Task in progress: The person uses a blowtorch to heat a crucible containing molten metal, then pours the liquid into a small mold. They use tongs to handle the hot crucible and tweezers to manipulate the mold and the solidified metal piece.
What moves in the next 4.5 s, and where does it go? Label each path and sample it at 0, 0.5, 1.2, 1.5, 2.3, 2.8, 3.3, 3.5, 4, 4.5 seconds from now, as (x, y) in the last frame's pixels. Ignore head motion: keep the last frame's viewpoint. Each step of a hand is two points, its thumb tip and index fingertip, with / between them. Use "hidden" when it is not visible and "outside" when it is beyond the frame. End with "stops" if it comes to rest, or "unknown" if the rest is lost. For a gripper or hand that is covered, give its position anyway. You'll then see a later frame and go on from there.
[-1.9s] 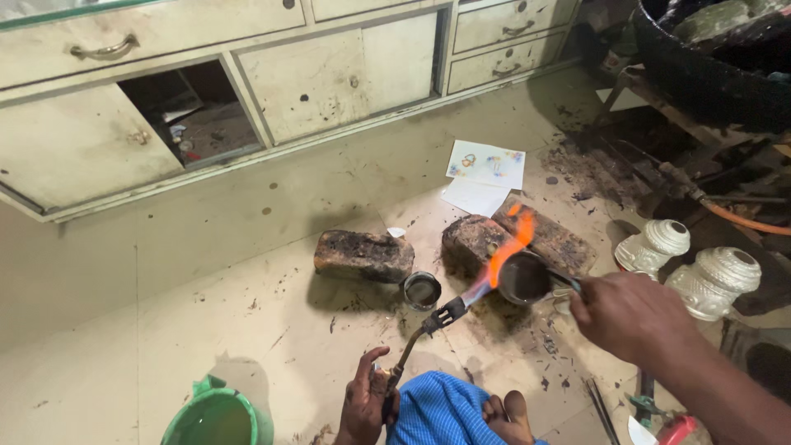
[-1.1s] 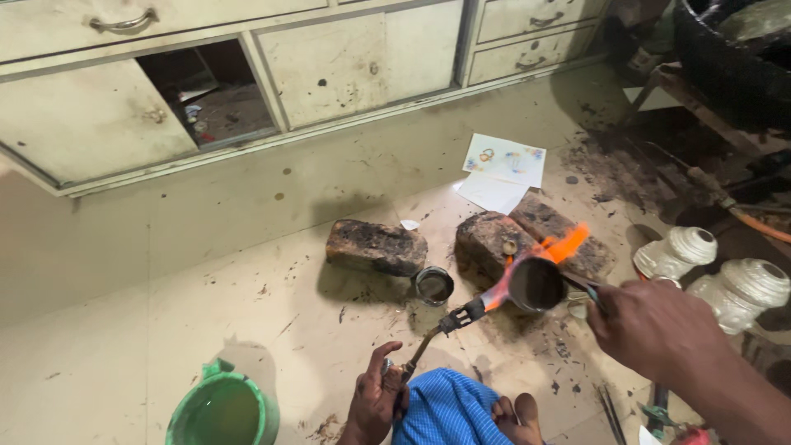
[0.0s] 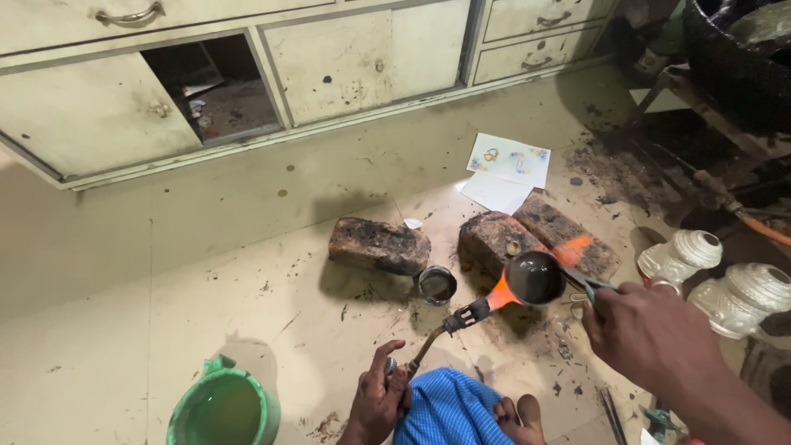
gas blowtorch with brass neck: (413, 365) (413, 363) (415, 365) (414, 364) (412, 363) (411, 360) (414, 358) (409, 358) (450, 347) (433, 339)
small round steel cup (crucible): (535, 278) (545, 275) (546, 283) (548, 279) (539, 285) (552, 322) (517, 346) stops
teal-handled pliers: (590, 284) (599, 286) (600, 293) (599, 290) (590, 294) (596, 332) (567, 353) (586, 378) outside (553, 435)
left hand: (406, 364)/(405, 342) (405, 365)/(406, 344) (408, 364)/(407, 343) (409, 366)/(406, 342) (406, 359)/(407, 342) (396, 355)/(406, 348) (425, 384)/(397, 324) (416, 381)/(406, 351) (446, 388)/(444, 384) (426, 340)/(442, 362)
right hand: (588, 308)/(621, 330) (601, 316)/(632, 338) (596, 312)/(627, 344) (593, 313)/(622, 343) (588, 312)/(611, 327) (597, 344)/(616, 363) (564, 363)/(579, 363) (593, 391)/(608, 398) outside (612, 330)/(613, 321)

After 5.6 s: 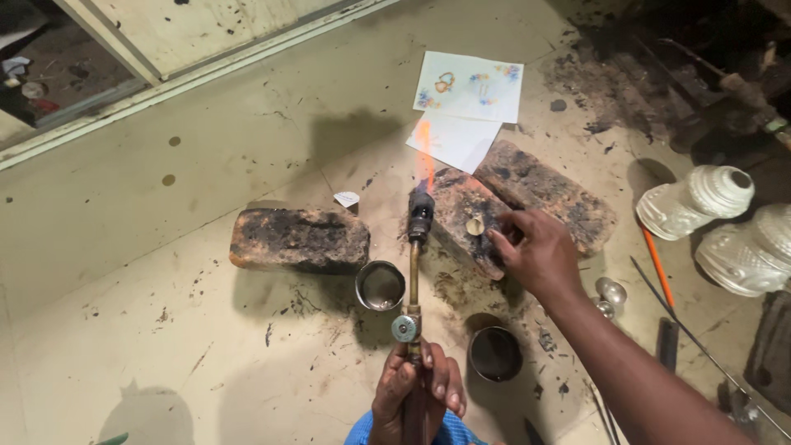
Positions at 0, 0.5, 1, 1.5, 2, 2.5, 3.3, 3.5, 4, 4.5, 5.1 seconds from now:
gas blowtorch with brass neck: (413, 329) (419, 320) (418, 322) (358, 343) (297, 331) (312, 332) stops
long steel tweezers: (606, 418) (606, 418) (606, 418) (606, 418) (606, 418) (606, 418) (606, 418) (612, 423) (606, 387) (603, 377) (528, 360)
small silver goblet-shaped piece: (475, 226) (489, 233) (472, 236) (472, 236) (472, 236) (480, 287) (493, 372) (491, 352) (481, 346) (479, 343) (468, 331)
left hand: (402, 366)/(425, 361) (416, 354)/(434, 351) (419, 358)/(433, 352) (356, 374)/(370, 369) (297, 355)/(308, 347) (298, 340)/(287, 325) (494, 376)/(496, 360) (483, 357)/(492, 340) (472, 345)/(479, 331) (469, 341)/(477, 329) (459, 334)/(459, 318)
right hand: (495, 240)/(501, 225) (495, 242)/(498, 233) (515, 253)/(519, 245) (575, 430)/(582, 421) (577, 378)/(583, 363) (484, 239)/(492, 232) (620, 422)/(631, 402) outside (642, 430)/(634, 403) (644, 412)/(628, 391) (560, 398)/(548, 379)

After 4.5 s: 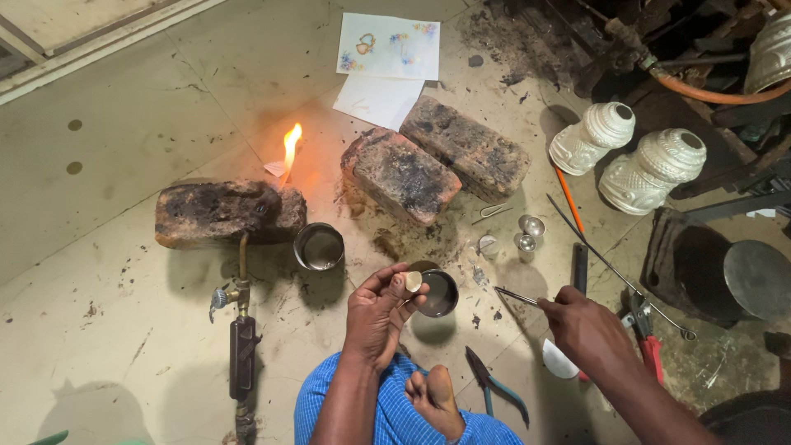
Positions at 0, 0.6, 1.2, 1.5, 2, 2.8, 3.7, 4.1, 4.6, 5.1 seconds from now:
long steel tweezers: (525, 299) (457, 295) (485, 296) (456, 294) (445, 291) (448, 292) (479, 290) (519, 318) (505, 316) (494, 311)
left hand: (399, 277)/(406, 267) (390, 273)/(390, 260) (395, 276)/(399, 261) (398, 276)/(402, 267) (401, 275)/(405, 267) (393, 270)/(395, 264) (385, 267)/(388, 261) (389, 268)/(392, 261) stops
right hand: (552, 316)/(540, 303) (484, 316)/(473, 303) (514, 319)/(510, 300) (482, 321)/(470, 293) (487, 328)/(460, 286) (482, 324)/(465, 295) (501, 305)/(498, 294) (534, 329)/(531, 319) (529, 339)/(521, 326) (517, 331)/(512, 315)

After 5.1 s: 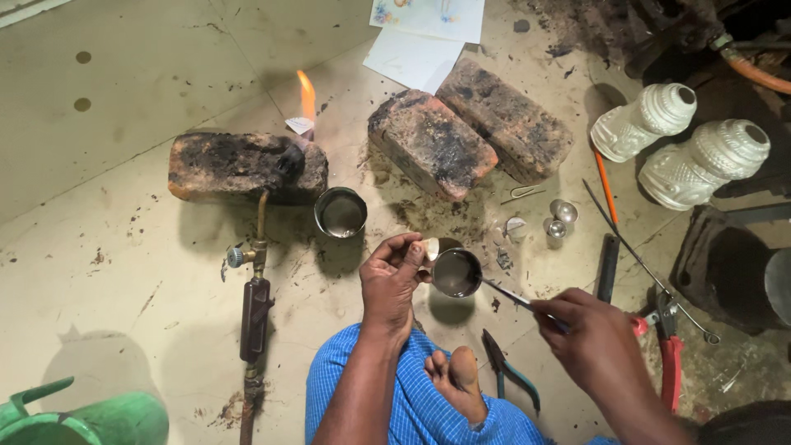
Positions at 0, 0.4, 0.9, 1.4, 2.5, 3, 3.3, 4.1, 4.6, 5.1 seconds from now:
long steel tweezers: (519, 300) (546, 290) (547, 289) (544, 289) (473, 284) (500, 275) (471, 271) (466, 265) stops
right hand: (541, 324)/(537, 306) (560, 308)/(561, 297) (562, 310)/(561, 298) (556, 305)/(558, 295) (494, 298)/(488, 297) (531, 302)/(529, 289) (505, 305)/(492, 279) (501, 312)/(486, 279) (506, 304)/(486, 269) (505, 311)/(484, 272)

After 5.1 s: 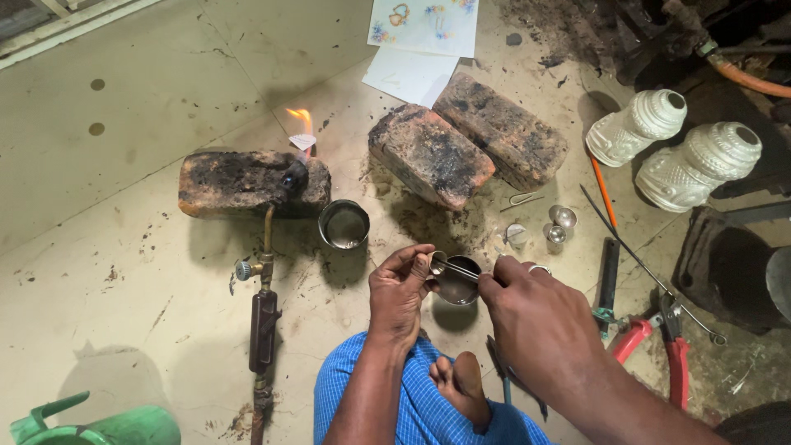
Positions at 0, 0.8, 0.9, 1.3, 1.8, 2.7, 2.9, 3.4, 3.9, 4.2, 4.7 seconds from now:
long steel tweezers: (467, 272) (472, 278) (472, 277) (478, 280) (476, 278) (483, 286) (481, 286) (477, 289) (486, 289) (475, 285) (474, 287)
right hand: (507, 319)/(486, 282) (509, 312)/(492, 287) (509, 312)/(493, 289) (511, 309)/(500, 286) (509, 308)/(495, 284) (524, 319)/(507, 293) (524, 321)/(506, 292) (522, 329)/(500, 297) (516, 301)/(507, 301) (504, 296)/(497, 297) (499, 309)/(498, 306)

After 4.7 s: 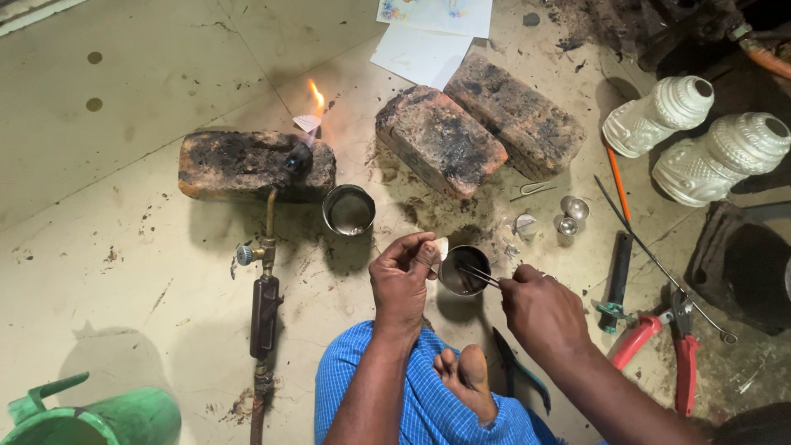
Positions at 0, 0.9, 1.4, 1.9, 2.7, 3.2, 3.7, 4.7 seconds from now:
long steel tweezers: (483, 276) (508, 285) (486, 269) (477, 267) (481, 273) (487, 279) (476, 285) (494, 276)
right hand: (509, 299)/(507, 297) (532, 304)/(533, 294) (520, 311)/(502, 278) (514, 316)/(502, 281) (509, 335)/(508, 293) (535, 319)/(518, 292) (508, 303)/(498, 299) (537, 318)/(525, 292)

